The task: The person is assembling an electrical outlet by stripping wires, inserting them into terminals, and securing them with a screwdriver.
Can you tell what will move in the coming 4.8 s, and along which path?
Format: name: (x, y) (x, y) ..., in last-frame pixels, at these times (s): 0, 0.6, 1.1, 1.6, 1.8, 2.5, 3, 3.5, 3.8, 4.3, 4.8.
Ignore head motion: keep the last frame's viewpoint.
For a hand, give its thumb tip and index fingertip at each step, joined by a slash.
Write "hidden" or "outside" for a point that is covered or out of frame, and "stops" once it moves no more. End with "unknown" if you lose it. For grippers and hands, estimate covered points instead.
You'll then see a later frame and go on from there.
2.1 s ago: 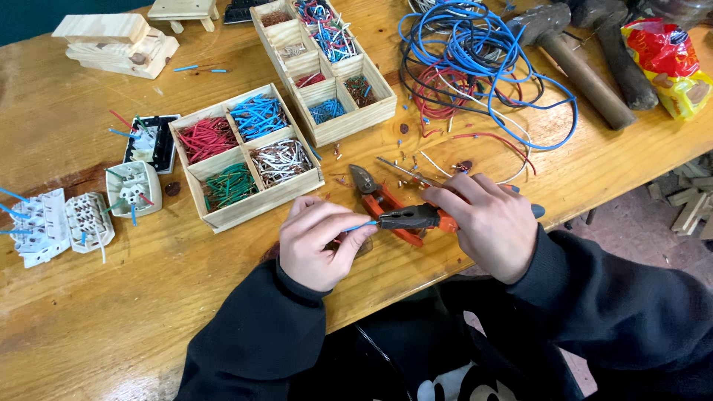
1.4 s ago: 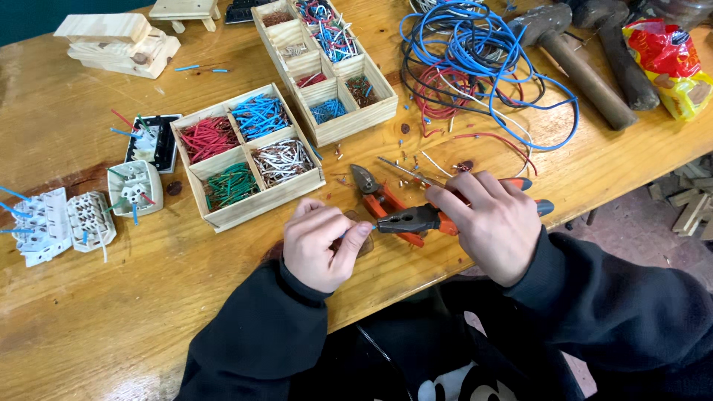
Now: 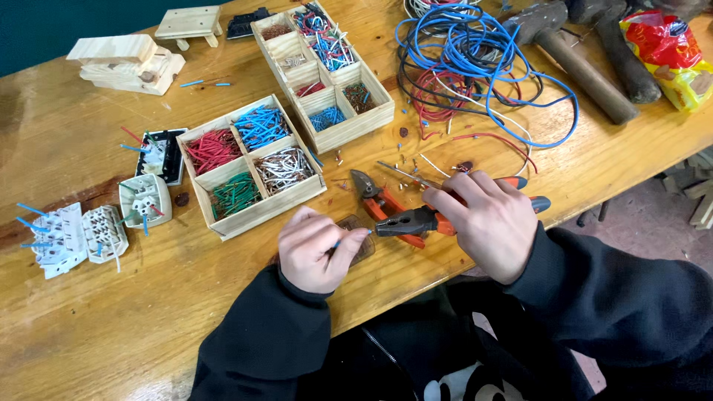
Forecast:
orange and gray combination pliers: (438, 222) (439, 221) (447, 219) (455, 185) (460, 159) stops
short blue wire: (361, 236) (364, 233) (370, 232) (355, 232) (353, 228) (363, 229) (361, 229) (346, 233) (341, 232) (336, 238) (348, 237)
left hand: (366, 227)/(350, 247) (363, 230)/(347, 252) (369, 232)/(368, 241) (362, 230)/(363, 238) (364, 227)/(363, 226) (371, 226)/(374, 224) (354, 221)/(350, 268) (332, 213)/(336, 240) (325, 210)/(329, 239) (330, 208)/(329, 235) (343, 218)/(332, 239)
right hand: (459, 202)/(433, 198) (465, 207)/(435, 195) (472, 206)/(444, 195) (464, 192)/(450, 168) (459, 177)/(459, 145) (384, 218)/(381, 219) (372, 226)/(370, 228) (363, 235)/(360, 240) (357, 238)/(355, 240) (346, 244)/(348, 249) (352, 247)/(349, 233)

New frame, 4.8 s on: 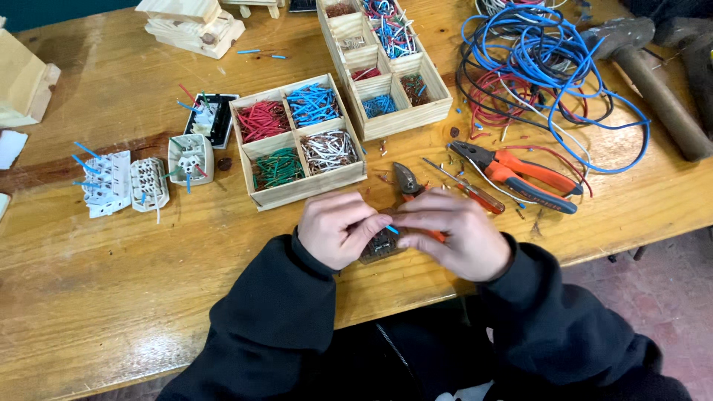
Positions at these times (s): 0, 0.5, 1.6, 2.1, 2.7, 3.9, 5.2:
short blue wire: (391, 229) (417, 203) (400, 227) (399, 223) (404, 221) (409, 216) (419, 208)
translucent brown electrical outlet: (380, 242) (378, 236) (381, 238) (377, 237) (380, 239) (383, 238) (388, 211)
left hand: (391, 210)/(375, 229) (387, 274)/(367, 216) (383, 257)/(394, 216) (384, 252)/(396, 211) (390, 254)/(399, 211) (391, 253)/(397, 204) (398, 225)/(399, 195)
right hand: (394, 240)/(392, 226) (413, 216)/(413, 210) (398, 231)/(396, 227) (400, 227)/(394, 218) (408, 224)/(396, 207) (407, 226)/(407, 201) (413, 211)/(421, 200)

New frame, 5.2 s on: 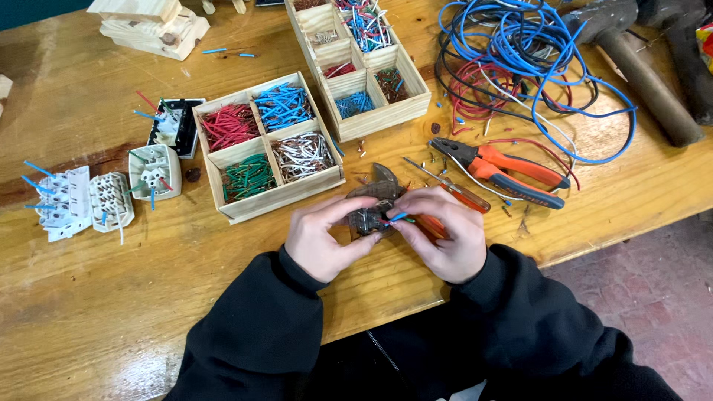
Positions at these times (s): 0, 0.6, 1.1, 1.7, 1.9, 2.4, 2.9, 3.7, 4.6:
short blue wire: (398, 217) (397, 220) (389, 220) (368, 196) (359, 194) (333, 204) (328, 205) (340, 201) (342, 196)
translucent brown electrical outlet: (372, 214) (373, 213) (367, 214) (362, 198) (355, 203) (342, 197) (346, 202) (345, 195) (345, 194)
red-handled screwdriver: (449, 186) (449, 186) (449, 186) (449, 186) (453, 187) (433, 212) (428, 235) (404, 238) (403, 234)
left hand: (378, 234)/(378, 202) (378, 236)/(375, 201) (378, 240)/(367, 200) (376, 225)/(346, 194) (377, 229)/(337, 210) (371, 218)/(344, 168) (316, 199)/(343, 169) (338, 208)/(340, 193) (334, 199)/(344, 179)
right hand: (391, 220)/(399, 209) (391, 222)/(398, 215) (389, 224)/(397, 230) (424, 203)/(435, 185) (456, 193)/(460, 174) (446, 222)/(427, 211) (427, 241)/(408, 230) (405, 245)/(391, 235) (391, 235)/(388, 226)

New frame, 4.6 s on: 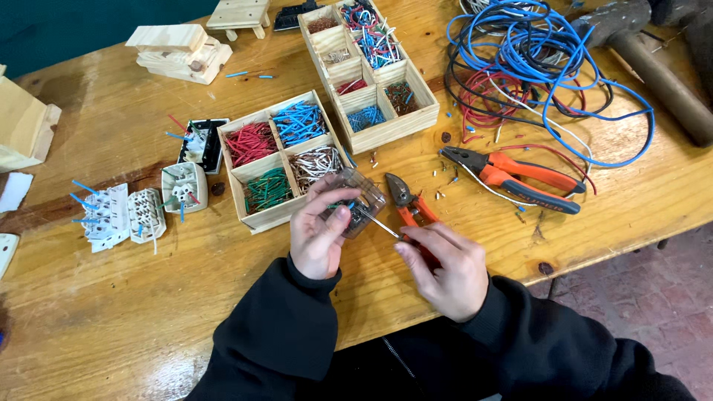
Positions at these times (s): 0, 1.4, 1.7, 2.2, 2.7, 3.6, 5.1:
left hand: (343, 209)/(353, 190) (343, 207)/(348, 177) (346, 205)/(349, 177) (346, 203)/(346, 177) (341, 203)/(341, 174) (345, 203)/(345, 175) (352, 202)/(351, 173)

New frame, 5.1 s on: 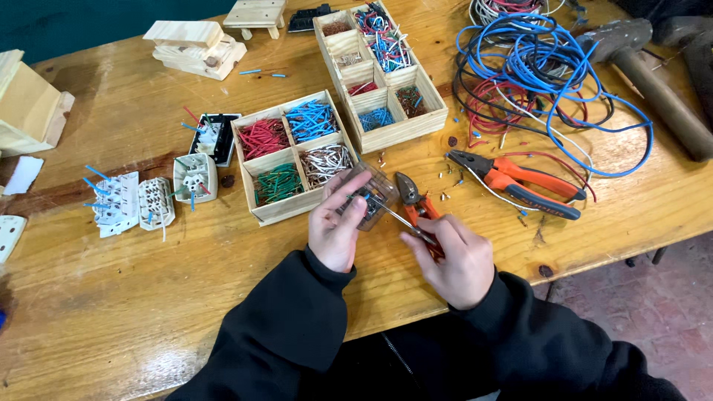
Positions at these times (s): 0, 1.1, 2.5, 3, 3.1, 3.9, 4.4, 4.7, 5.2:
short blue wire: (365, 199) (379, 198) (378, 204) (378, 206) (377, 205) (363, 186) (358, 177) (403, 216) (423, 234)
translucent brown electrical outlet: (369, 198) (378, 197) (379, 199) (380, 201) (379, 200) (364, 189) (372, 204) (386, 222) (396, 237)
red-handled screwdriver: (418, 231) (425, 224) (424, 228) (428, 230) (427, 230) (443, 218) (452, 196) (458, 199) (458, 199)
left hand: (364, 199)/(363, 171) (370, 206)/(380, 184) (374, 210)/(385, 189) (375, 214)/(385, 193) (374, 213)/(383, 192) (365, 199)/(362, 164) (366, 205)/(366, 173) (402, 236)/(392, 197) (414, 247)/(409, 213)
right hand: (404, 236)/(416, 226) (416, 233)/(408, 217) (424, 230)/(414, 223) (426, 233)/(412, 223) (423, 230)/(409, 220) (435, 229)/(429, 206) (455, 201)/(452, 192) (440, 213)/(436, 201) (435, 223)/(423, 229)

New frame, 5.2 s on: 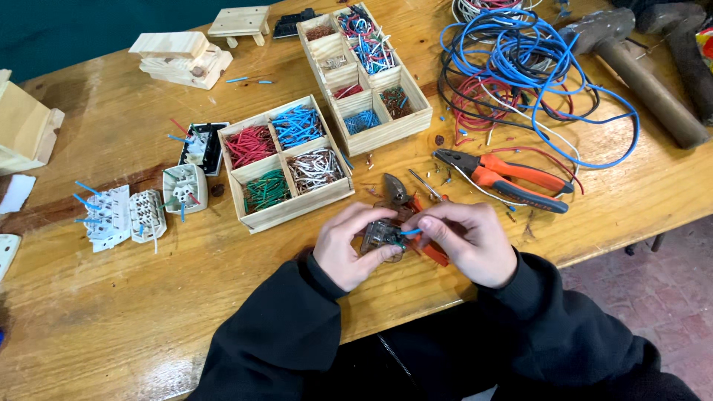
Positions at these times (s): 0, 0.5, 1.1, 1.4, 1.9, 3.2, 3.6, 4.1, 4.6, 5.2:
short blue wire: (410, 233) (402, 214) (397, 217) (389, 220) (375, 202) hidden hidden hidden hidden (370, 204)
translucent brown electrical outlet: (383, 237) (380, 221) (379, 222) (380, 226) (376, 223) (398, 207) (391, 206) (391, 207) (386, 204) (355, 202)
left hand: (402, 246)/(396, 212) (391, 230)/(384, 195) (375, 228)/(379, 195) (367, 229)/(384, 194) (348, 211)/(371, 189) (369, 220)/(378, 242) (370, 218)/(373, 251) (369, 222)/(372, 245) (364, 214)/(359, 192) (334, 197)/(366, 179)
right hand: (421, 221)/(410, 228) (412, 238)/(409, 216) (406, 238)/(399, 219) (399, 245)/(395, 221) (391, 251)/(389, 211) (423, 204)/(415, 226) (418, 202)/(412, 212) (419, 210)/(408, 198) (412, 216)/(414, 205) (388, 253)/(379, 247)

